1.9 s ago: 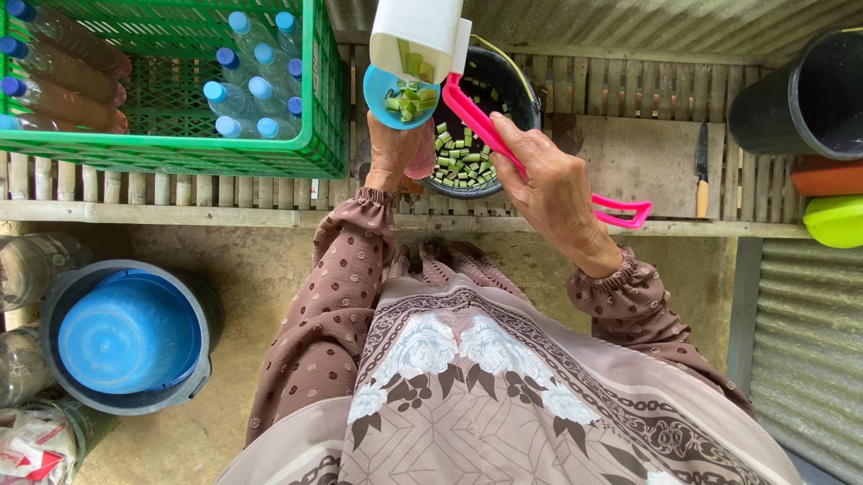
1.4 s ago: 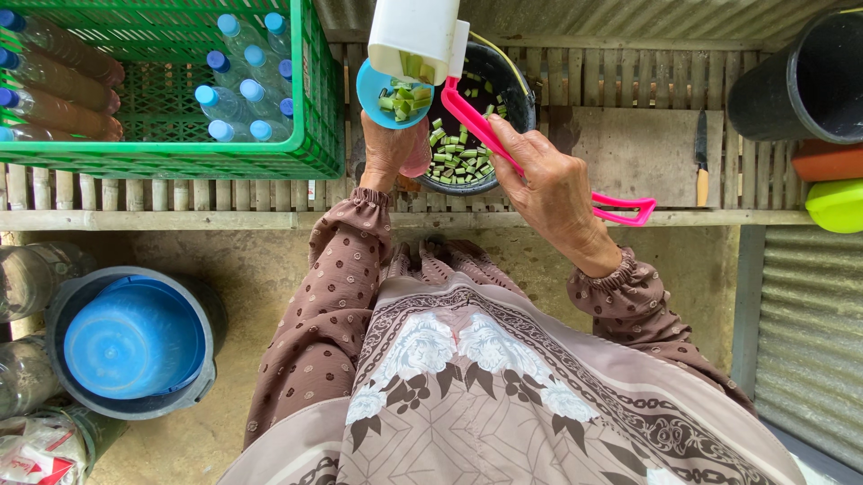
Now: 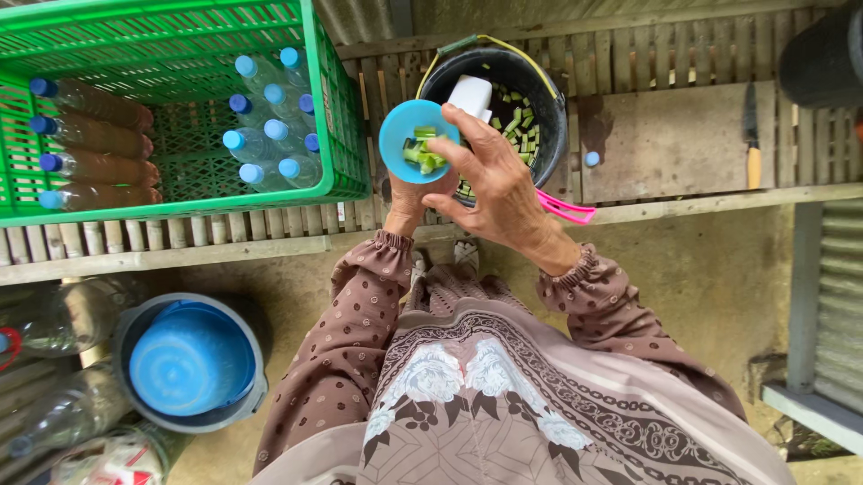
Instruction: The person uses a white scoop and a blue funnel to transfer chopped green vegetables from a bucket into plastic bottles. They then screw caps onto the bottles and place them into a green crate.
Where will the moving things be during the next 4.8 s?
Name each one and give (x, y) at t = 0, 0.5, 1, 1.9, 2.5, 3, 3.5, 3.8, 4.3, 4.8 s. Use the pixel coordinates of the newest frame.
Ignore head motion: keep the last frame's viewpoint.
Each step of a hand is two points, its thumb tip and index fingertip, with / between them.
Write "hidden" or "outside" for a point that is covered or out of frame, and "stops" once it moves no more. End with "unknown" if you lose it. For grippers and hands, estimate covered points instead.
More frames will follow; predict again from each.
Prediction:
blue funnel: (418, 141) (439, 136) (445, 135) (504, 193) (589, 164) (606, 140) (591, 132) stops
plastic bottle of reddish liquid: (429, 191) hidden hidden (453, 173) (453, 173) (430, 171) (432, 171) (434, 175) (449, 156) (442, 161)
light blue bottle cap: (592, 159) (592, 159) (592, 159) (592, 159) (592, 159) (592, 159) (602, 169) (637, 146) (439, 155) (436, 163)
left hand: (455, 155)/(444, 129) (474, 156)/(454, 128) (473, 164)/(452, 127) (470, 180)/(454, 142) (464, 177)/(446, 141) (435, 188)/(412, 147) (436, 191)/(413, 152) (442, 189)/(425, 146) (471, 169)/(459, 130) (471, 180)/(448, 133)
right hand: (430, 199)/(442, 143) (444, 178)/(450, 168) (452, 176)/(460, 166) (516, 197)/(511, 190) (599, 185)/(594, 179) (621, 139)/(622, 133) (591, 175)/(603, 162) (620, 147)/(638, 134) (444, 172)/(426, 143) (453, 171)/(431, 156)

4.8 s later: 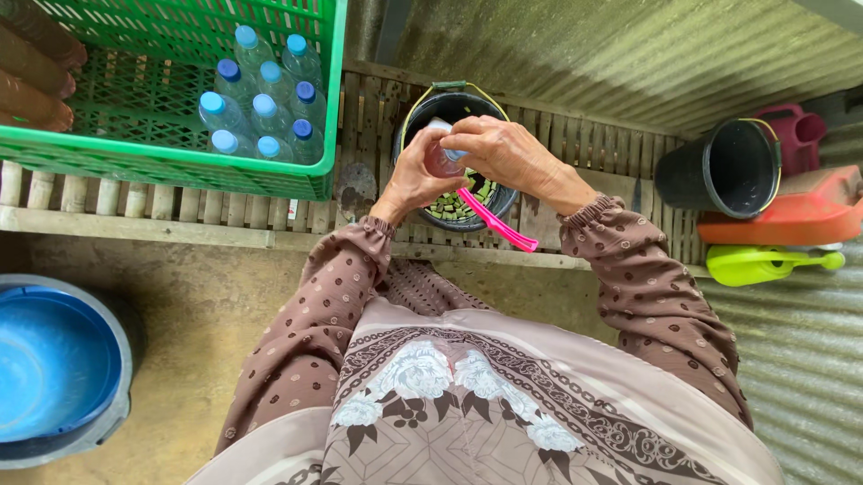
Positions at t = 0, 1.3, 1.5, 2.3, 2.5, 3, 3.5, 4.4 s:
plastic bottle of reddish liquid: (444, 159) (442, 166) (443, 169) (445, 172) (447, 173) (411, 192) outside outside
light blue bottle cap: (454, 151) (456, 154) (458, 156) (462, 158) (464, 159) (437, 168) outside outside
left hand: (468, 182)/(454, 135) (465, 189)/(450, 142) (464, 193)/(449, 143) (457, 197)/(437, 151) (457, 197)/(437, 151) (444, 198)/(416, 155) (236, 115)/(139, 48) (63, 62)/(32, 37)
right hand: (462, 166)/(447, 146) (454, 171)/(451, 143) (453, 174)/(449, 143) (452, 181)/(452, 141) (446, 179)/(449, 146) (427, 173)/(429, 145) (92, 58)/(73, 3) outside

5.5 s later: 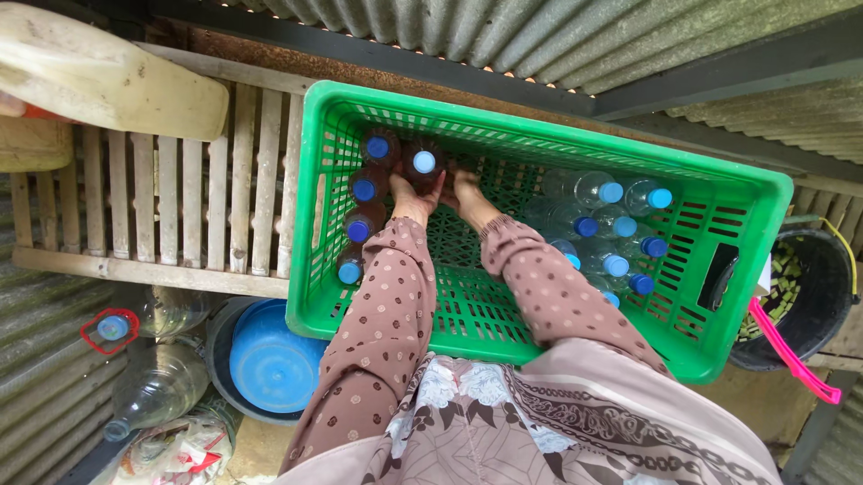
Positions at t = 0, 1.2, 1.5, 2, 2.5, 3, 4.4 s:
plastic bottle of reddish liquid: (422, 164) (380, 130) stops
light blue bottle cap: (423, 162) (377, 130) stops
clear empty plastic bottle: (526, 240) (526, 240) (526, 240) (526, 240) (492, 235) (471, 233) (700, 381)
light blue bottle cap: (547, 255) (547, 255) (547, 255) (526, 246) (505, 238) (483, 230) (765, 395)
left hand: (396, 161)/(416, 157) (382, 176)/(400, 176) (404, 172)/(407, 176) (497, 228)/(495, 215) (486, 264)/(499, 216) (483, 250)/(491, 222) (736, 448)/(768, 369)
right hand: (453, 153)/(440, 151) (444, 150)/(442, 145) (501, 193)/(496, 187) (516, 253)/(529, 240) (503, 249)/(520, 241) (506, 226)/(507, 205) (763, 432)/(789, 402)

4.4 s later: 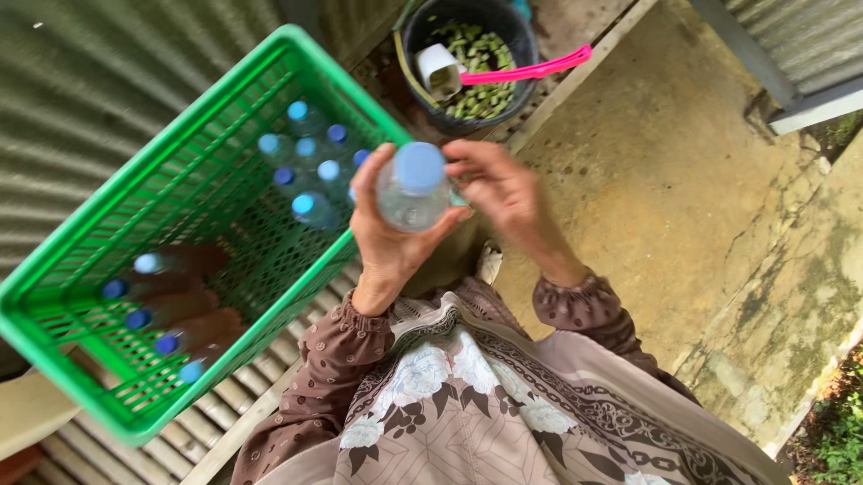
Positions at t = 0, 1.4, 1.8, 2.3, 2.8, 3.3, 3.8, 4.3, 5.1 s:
blue funnel: (520, 9) (520, 9) (520, 9) (520, 9) (535, 4) (517, 27) (514, 29) outside (512, 40)
clear empty plastic bottle: (411, 195) outside outside outside outside outside outside (657, 19) (622, 31)
light blue bottle cap: (419, 166) outside outside (574, 12) (589, 6) outside outside stops
left hand: (464, 216)/(380, 153) (576, 73)/(569, 10) (602, 49)/(545, 6) outside outside/(504, 4) (588, 18)/(533, 3) (588, 92)/(536, 33) (584, 71)/(532, 28) (568, 48)/(536, 26)
right hand: (465, 187)/(459, 147) (615, 4)/(606, 4) outside (572, 14)/outside outside outside outside (622, 13)/outside (579, 49)/(582, 28)

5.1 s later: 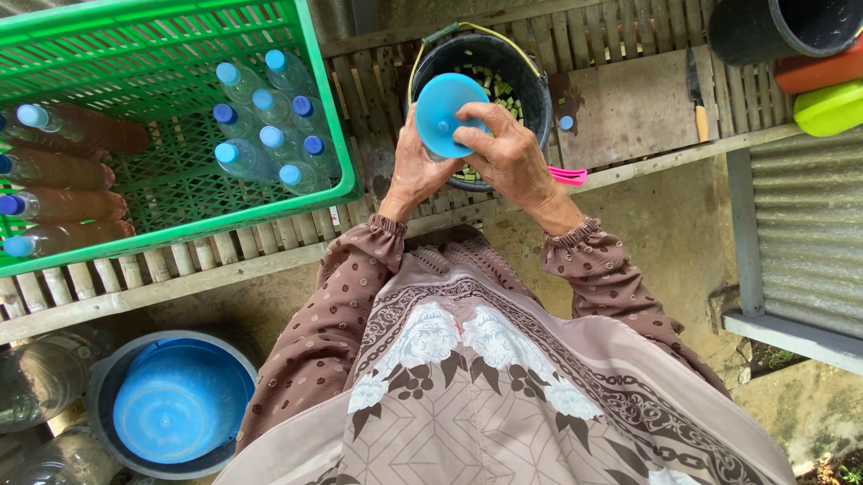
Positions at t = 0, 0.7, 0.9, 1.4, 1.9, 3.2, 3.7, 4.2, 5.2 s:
white scoop with pink handle: (564, 176) (564, 176) (431, 108) (433, 93) (456, 89) (494, 18) (448, 31) (444, 32) (442, 44)
blue funnel: (452, 116) (400, 134) (380, 148) (371, 151) (372, 139) (420, 92) (430, 94) stops
clear empty plastic bottle: (438, 159) (408, 182) hidden hidden hidden (417, 148) hidden hidden hidden
left hand: (468, 148)/(448, 115) (434, 137)/(420, 125) (416, 146)/(402, 137) (406, 142)/(390, 137) (403, 138)/(387, 136) (432, 115)/(419, 113) (438, 114)/(425, 112) stops
right hand: (460, 154)/(460, 138) (508, 132)/(495, 85) (470, 132)/(474, 123) (492, 136)/(485, 122) (492, 157)/(488, 143) (549, 134)/(528, 114) (516, 152)/(502, 120) (510, 159)/(502, 121) (502, 173)/(500, 134)

